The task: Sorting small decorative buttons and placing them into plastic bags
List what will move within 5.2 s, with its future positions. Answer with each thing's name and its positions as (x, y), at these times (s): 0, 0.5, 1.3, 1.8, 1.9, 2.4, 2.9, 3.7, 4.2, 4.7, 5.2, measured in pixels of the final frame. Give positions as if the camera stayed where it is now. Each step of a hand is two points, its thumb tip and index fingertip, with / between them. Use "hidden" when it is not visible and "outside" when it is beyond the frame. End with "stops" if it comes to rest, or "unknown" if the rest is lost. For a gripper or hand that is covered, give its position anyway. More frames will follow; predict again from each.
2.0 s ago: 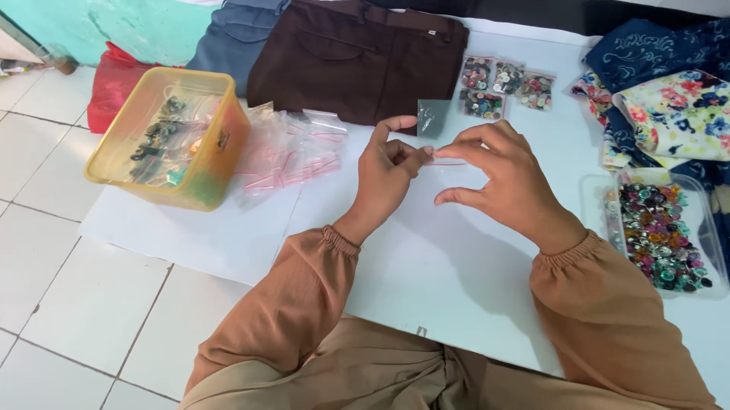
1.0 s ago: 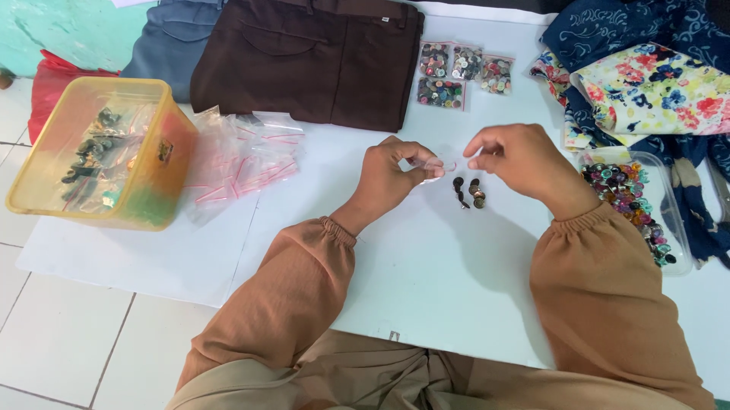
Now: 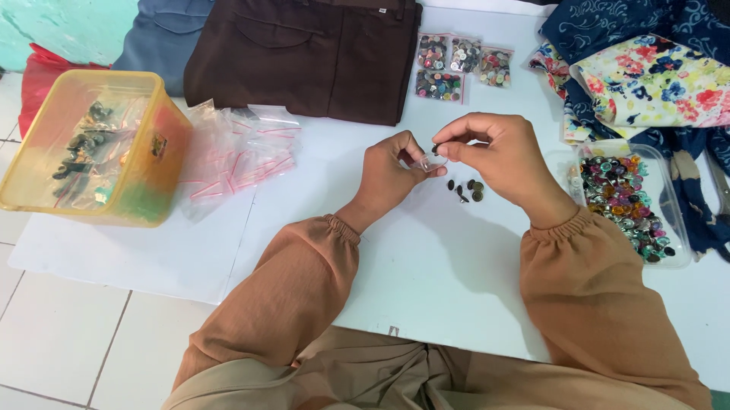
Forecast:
small clear zip bag: (429, 163) (437, 169) (425, 142) (428, 147) (430, 149) (433, 152) (434, 153) (434, 155) (436, 155) (433, 164) (423, 163)
dark shiny buttons: (459, 191) (459, 191) (454, 185) (464, 137) (456, 132) hidden hidden hidden hidden hidden hidden
dark round buttons: (473, 184) (473, 184) (473, 184) (473, 184) (473, 184) (475, 184) (462, 151) hidden hidden hidden hidden
pair of dark round buttons: (477, 195) (477, 195) (477, 195) (477, 195) (477, 195) (477, 195) (477, 195) (472, 202) (467, 162) hidden hidden
left hand: (438, 168)/(422, 165) (452, 176)/(431, 160) (445, 154)/(426, 114) (448, 162)/(429, 121) (452, 166)/(435, 124) (453, 169)/(436, 127) (454, 171)/(438, 128) (453, 170)/(437, 128) (450, 170)/(433, 122) (447, 162)/(435, 121) (446, 164)/(441, 142)
right hand: (443, 150)/(439, 139) (450, 157)/(444, 148) (465, 191)/(450, 180) (467, 144)/(466, 131) (458, 138)/(460, 125) (472, 180)/(470, 178) (460, 152)/(465, 147) (467, 220)/(470, 193) (470, 163)/(468, 156) (462, 155)/(447, 139) (436, 145)/(440, 138)

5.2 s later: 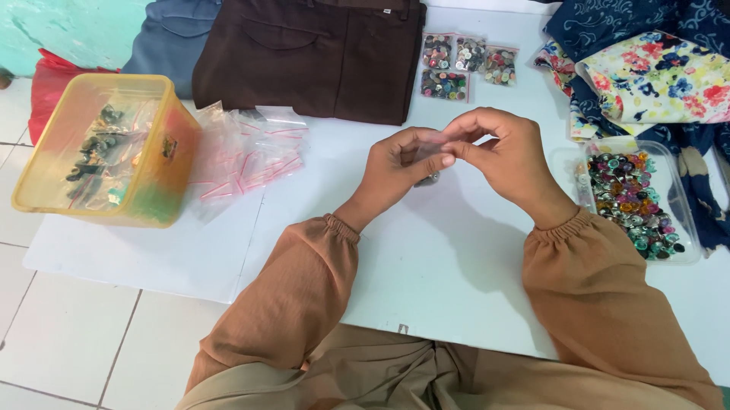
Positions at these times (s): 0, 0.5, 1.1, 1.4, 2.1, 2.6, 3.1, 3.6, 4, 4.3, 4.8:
small clear zip bag: (430, 161) (359, 162) (99, 172) (74, 117) hidden hidden hidden hidden hidden hidden hidden
left hand: (453, 161)/(448, 139) (370, 186)/(364, 173) (85, 174)/(81, 165) (25, 105)/(42, 108) (46, 114)/(59, 84) (380, 141)/(392, 137) (585, 194)/(603, 190) (610, 200)/(613, 206) (624, 198)/(623, 201) (640, 193)/(635, 189) (495, 187)/(495, 181)
right hand: (443, 142)/(447, 135) (381, 146)/(382, 124) (129, 162)/(112, 170) (114, 101)/(98, 122) (214, 123)/(177, 130) (432, 195)/(428, 195) (668, 197)/(658, 190) (644, 216)/(632, 210) (637, 211)/(637, 206) (632, 212)/(641, 207) (538, 196)/(539, 191)

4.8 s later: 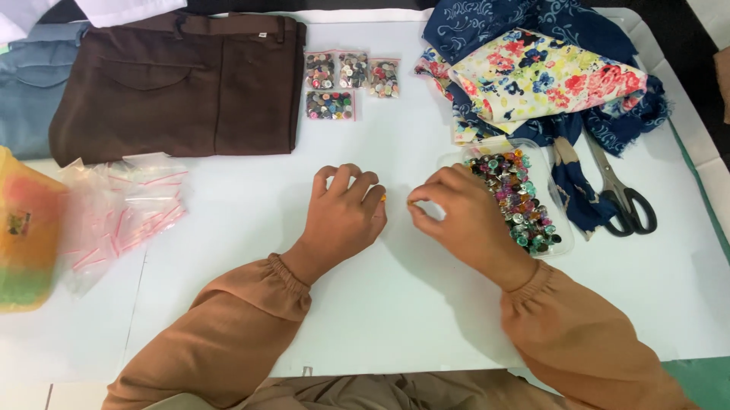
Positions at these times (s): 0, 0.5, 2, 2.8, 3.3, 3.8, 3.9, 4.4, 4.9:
orange button: (383, 197) (358, 206) (355, 204) (355, 204) hidden hidden hidden hidden hidden
orange button: hidden hidden hidden (332, 196) (354, 205) stops
left hand: (379, 200)/(378, 193) (354, 212)/(351, 202) (475, 194)/(474, 196) (330, 199)/(328, 197) (342, 217)/(346, 210) (348, 219)/(351, 201) (348, 219)/(352, 202) (384, 216)/(391, 200) (473, 183)/(480, 177)
right hand: (413, 204)/(411, 200) (375, 207)/(373, 204) (528, 198)/(534, 198) (516, 167)/(522, 166) (380, 210)/(378, 213) (377, 214)/(371, 200) (374, 211)/(366, 200) (455, 170)/(452, 155) (526, 161)/(524, 154)

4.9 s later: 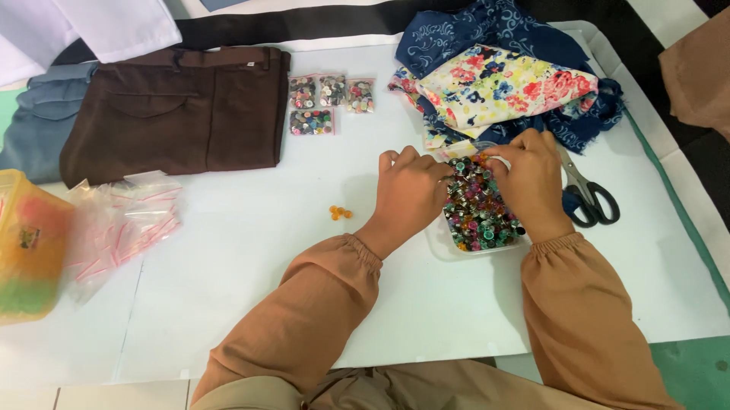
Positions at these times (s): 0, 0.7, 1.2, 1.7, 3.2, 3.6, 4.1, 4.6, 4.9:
left hand: (441, 182)/(446, 177) (437, 180)/(441, 184) (433, 179)/(444, 166) (323, 222)/(326, 203) (478, 163)/(486, 163) (466, 173)/(468, 176) (473, 167)/(474, 172) (467, 166)/(468, 171) (473, 171)/(477, 166)
right hand: (492, 161)/(489, 154) (485, 165)/(492, 161) (487, 162)/(490, 159) (358, 218)/(362, 218) (486, 182)/(489, 174) (489, 183)/(489, 178) (495, 161)/(493, 162) (500, 159)/(497, 156) (501, 154)/(498, 148)

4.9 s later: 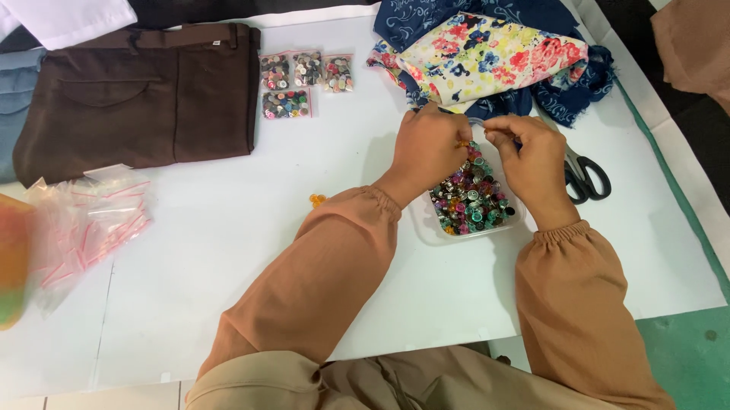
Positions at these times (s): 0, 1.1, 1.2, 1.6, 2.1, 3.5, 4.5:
small clear zip bag: hidden hidden hidden hidden hidden (226, 173) (278, 172)
left hand: (459, 150)/(463, 144) (305, 223)/(311, 208) (303, 224)/(309, 203) (273, 220)/(276, 198) (84, 233)/(71, 217) (229, 203)/(213, 172) (277, 176)/(265, 179)
right hand: (487, 130)/(484, 124) (357, 201)/(356, 187) (388, 181)/(393, 163) (413, 180)/(411, 147) (241, 214)/(224, 206) (249, 185)/(221, 162) (284, 173)/(280, 170)

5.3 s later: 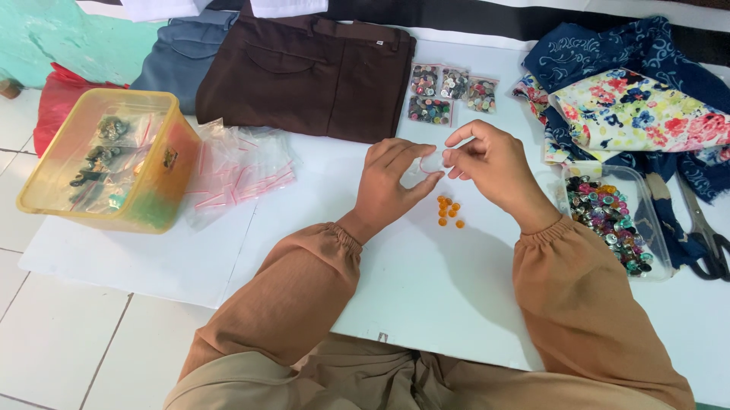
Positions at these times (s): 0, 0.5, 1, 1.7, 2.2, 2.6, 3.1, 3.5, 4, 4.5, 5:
small clear zip bag: (431, 162) (421, 155) (422, 157) (423, 161) (417, 158) (419, 158) (425, 164) (417, 155) (421, 160) (425, 168) (416, 161)
left hand: (437, 172)/(433, 149) (430, 165)/(421, 135) (431, 167)/(422, 134) (437, 173)/(428, 136) (431, 165)/(416, 129) (433, 169)/(419, 129) (440, 174)/(426, 130) (429, 164)/(414, 123) (432, 168)/(417, 127) (441, 179)/(428, 133) (426, 161)/(415, 125)
right hand: (450, 156)/(448, 147) (450, 201)/(437, 195) (446, 179)/(443, 168) (445, 146)/(443, 134) (430, 210)/(434, 208) (445, 189)/(440, 184) (439, 149)/(442, 134) (446, 217)/(435, 208) (449, 178)/(443, 168) (435, 159)/(434, 147) (457, 237)/(444, 220)

